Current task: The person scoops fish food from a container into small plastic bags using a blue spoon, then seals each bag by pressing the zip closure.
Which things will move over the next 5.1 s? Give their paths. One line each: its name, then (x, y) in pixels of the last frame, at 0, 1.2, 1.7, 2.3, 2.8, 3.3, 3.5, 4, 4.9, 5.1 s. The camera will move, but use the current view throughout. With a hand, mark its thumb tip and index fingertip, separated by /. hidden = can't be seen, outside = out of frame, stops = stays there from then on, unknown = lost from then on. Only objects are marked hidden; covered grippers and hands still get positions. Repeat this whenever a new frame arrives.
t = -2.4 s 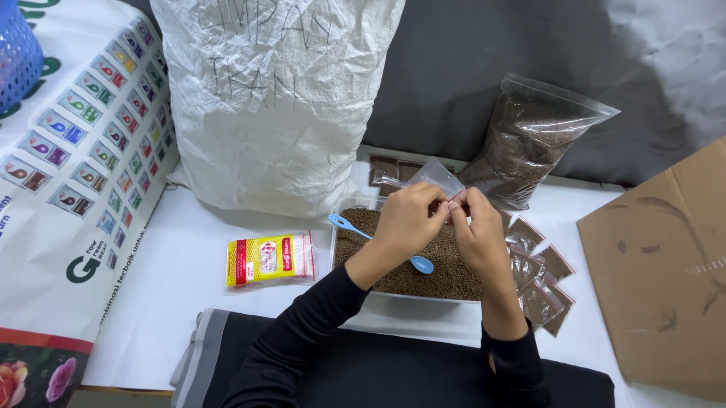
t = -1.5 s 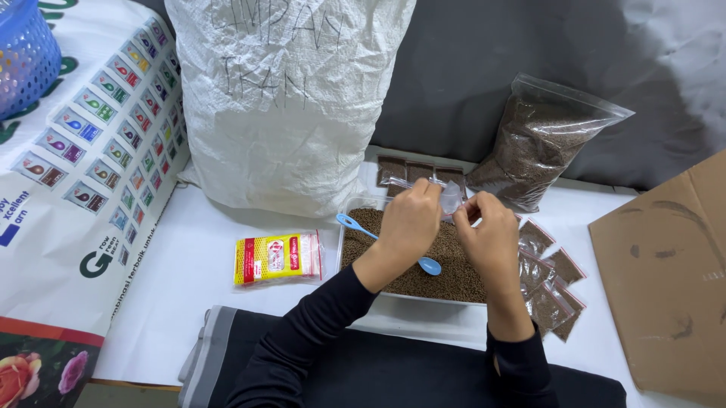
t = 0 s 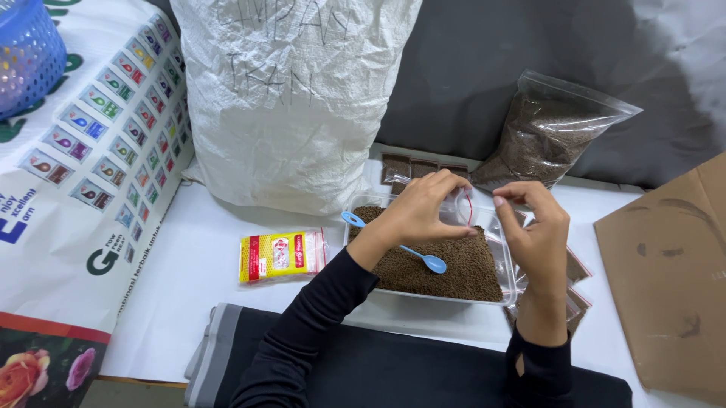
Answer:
blue plastic spoon: (396, 243) (396, 243) (439, 239) (382, 235) (454, 213) (507, 229) (510, 256) (490, 247) (496, 218) (488, 229)
small clear zip bag: (457, 207) (416, 169) (410, 178) (412, 181) (410, 190) (409, 198) (408, 198) stops
left hand: (472, 236)/(470, 188) (435, 186)/(419, 146) (430, 200)/(416, 154) (428, 206)/(417, 157) (427, 215)/(416, 170) (428, 227)/(415, 185) (427, 229)/(414, 186) (425, 228)/(411, 186) (417, 229)/(405, 187) (419, 228)/(405, 187)
right hand: (501, 193)/(496, 194) (397, 209)/(398, 208) (420, 210)/(425, 206) (393, 215)/(403, 203) (463, 198)/(473, 190) (506, 227)/(509, 217) (501, 247)/(501, 241) (491, 247)/(490, 240) (497, 214)/(498, 203) (488, 220)/(481, 215)

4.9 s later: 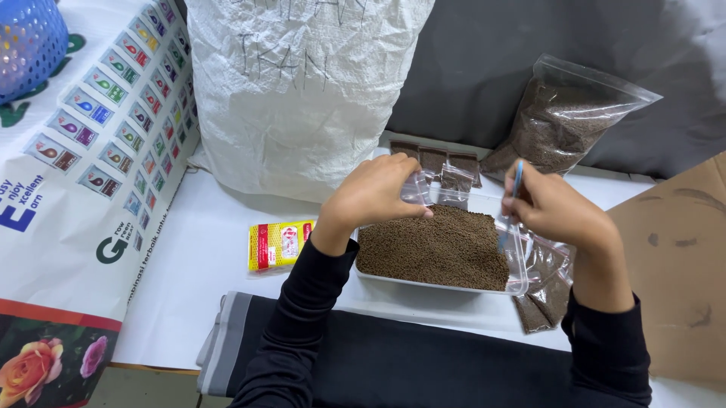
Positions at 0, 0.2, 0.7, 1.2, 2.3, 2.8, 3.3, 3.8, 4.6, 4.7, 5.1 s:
blue plastic spoon: (510, 207) (501, 218) (470, 193) (449, 243) (495, 229) (476, 252) (473, 214) (472, 221) (483, 214) (481, 214) (478, 209)
small clear zip bag: (416, 188) (415, 189) (415, 191) (415, 187) (430, 212) (423, 204) (424, 204) (422, 211) (424, 217) stops
left hand: (429, 218)/(416, 175) (430, 217)/(415, 175) (427, 218)/(415, 176) (425, 214)/(411, 175) (447, 235)/(442, 194) (436, 226)/(434, 181) (438, 228)/(434, 179) (434, 233)/(434, 192) (434, 242)/(436, 198) stops
right hand: (509, 203)/(510, 192) (499, 209)/(492, 204) (469, 190)/(473, 183) (464, 226)/(463, 226) (543, 228)/(524, 224) (498, 244)/(496, 246) (484, 217)/(476, 214) (473, 219)/(477, 218) (487, 213)/(487, 213) (478, 215)/(476, 216) (471, 211)/(471, 210)

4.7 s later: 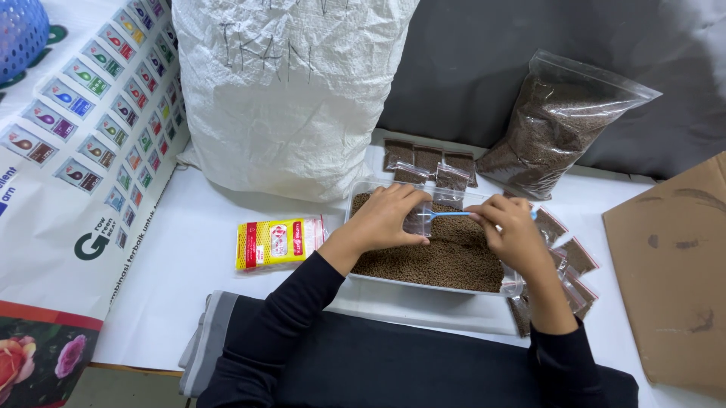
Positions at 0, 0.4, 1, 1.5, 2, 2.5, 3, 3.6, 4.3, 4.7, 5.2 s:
blue plastic spoon: (474, 214) (470, 209) (495, 214) (473, 229) (502, 218) (480, 221) (471, 213) (477, 231) (499, 217) (469, 216) (525, 207)
left hand: (427, 244)/(430, 200) (429, 242)/(429, 194) (420, 223)/(412, 191) (422, 231)/(419, 186) (419, 234)/(419, 193) (417, 237)/(422, 197) (430, 250)/(429, 204) (422, 233)/(418, 194) (421, 241)/(418, 201) (425, 247)/(426, 207) (425, 240)/(419, 203)
right hand: (471, 216)/(469, 217) (463, 212)/(463, 210) (492, 213)/(494, 216) (467, 231)/(468, 232) (502, 219)/(502, 220) (476, 221)/(473, 222) (462, 214)/(462, 214) (471, 234)/(471, 234) (497, 217)/(497, 216) (462, 219)/(457, 218) (524, 209)/(511, 205)

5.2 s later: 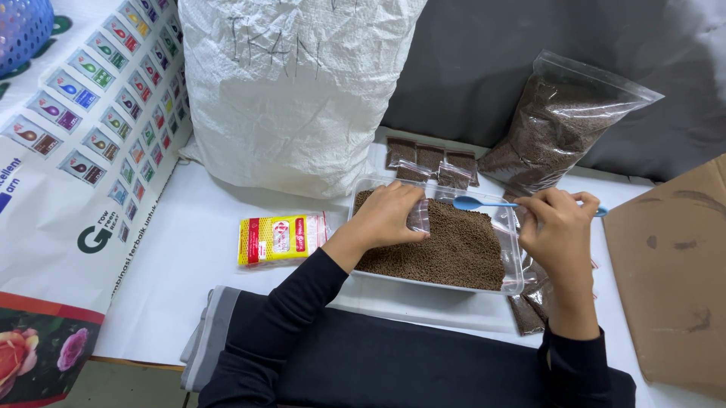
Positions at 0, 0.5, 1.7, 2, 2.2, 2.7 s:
blue plastic spoon: (528, 206) (493, 220) (521, 223) (485, 231) (483, 230) (504, 223)
right hand: (527, 209)/(514, 204) (487, 221)/(484, 224) (521, 224)/(510, 220) (481, 234)/(476, 233) (481, 232)/(476, 230) (505, 223)/(500, 219)

